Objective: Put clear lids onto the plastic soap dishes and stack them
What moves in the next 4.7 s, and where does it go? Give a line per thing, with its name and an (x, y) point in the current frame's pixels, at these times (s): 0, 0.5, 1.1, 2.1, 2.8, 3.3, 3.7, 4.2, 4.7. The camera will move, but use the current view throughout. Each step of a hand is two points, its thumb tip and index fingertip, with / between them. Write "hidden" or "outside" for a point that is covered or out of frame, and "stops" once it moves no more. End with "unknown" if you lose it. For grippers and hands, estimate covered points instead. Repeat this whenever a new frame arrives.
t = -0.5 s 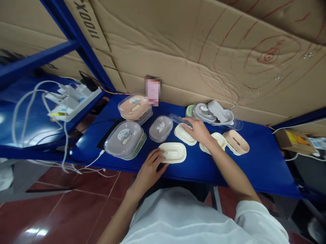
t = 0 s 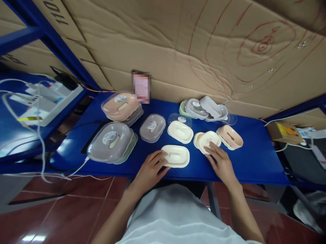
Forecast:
cream soap dish base: (180, 132) (180, 132) (180, 132) (180, 132) (180, 132) (180, 130) (180, 130) (171, 147) (166, 154)
peach slotted soap dish: (230, 136) (231, 137) (175, 156) (168, 152) (167, 152) (154, 125) (153, 111) stops
clear lid with sticker: (181, 120) (181, 120) (181, 120) (180, 130) (168, 149) (154, 121) (153, 107) stops
left hand: (168, 166)/(168, 165) (167, 170)/(169, 167) (168, 169)/(175, 160) (162, 164)/(159, 146) (163, 163)/(160, 149) (161, 135)/(144, 122) (161, 153)/(156, 146) (163, 144)/(169, 133) (161, 164)/(164, 152)
right hand: (208, 156)/(205, 148) (231, 141)/(232, 138) (180, 169)/(173, 165) (185, 142)/(185, 134) (180, 161)/(180, 144) (178, 156)/(176, 140) (174, 148)/(170, 135) (196, 150)/(187, 140) (212, 130)/(216, 117)

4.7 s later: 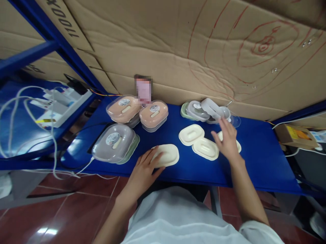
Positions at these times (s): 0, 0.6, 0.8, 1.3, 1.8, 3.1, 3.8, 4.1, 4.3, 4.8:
cream soap dish base: (192, 134) (192, 134) (192, 134) (192, 134) (192, 134) (192, 134) (185, 143) (188, 151) (185, 155) (184, 163)
grey slotted soap dish: (212, 108) (173, 157) (173, 157) (169, 155) (170, 154) (166, 156) (157, 145) stops
clear lid with sticker: (197, 107) (197, 107) (197, 107) (197, 107) (197, 107) (167, 154) (157, 142) stops
left hand: (161, 165)/(163, 153) (165, 168)/(173, 161) (166, 168)/(174, 162) (165, 166)/(168, 161) (166, 167)/(170, 160) (160, 167)/(161, 155) (168, 166)/(173, 156) (179, 167)/(182, 159) (177, 168)/(179, 162) (176, 172)/(179, 165)
right hand: (212, 132)/(216, 118) (182, 173)/(174, 168) (181, 171)/(173, 164) (216, 149)/(214, 137) (204, 122)/(208, 106) (176, 164)/(169, 154) (183, 161)/(177, 148) (204, 161)/(202, 149) (206, 157)/(203, 146) (221, 128)/(219, 125)

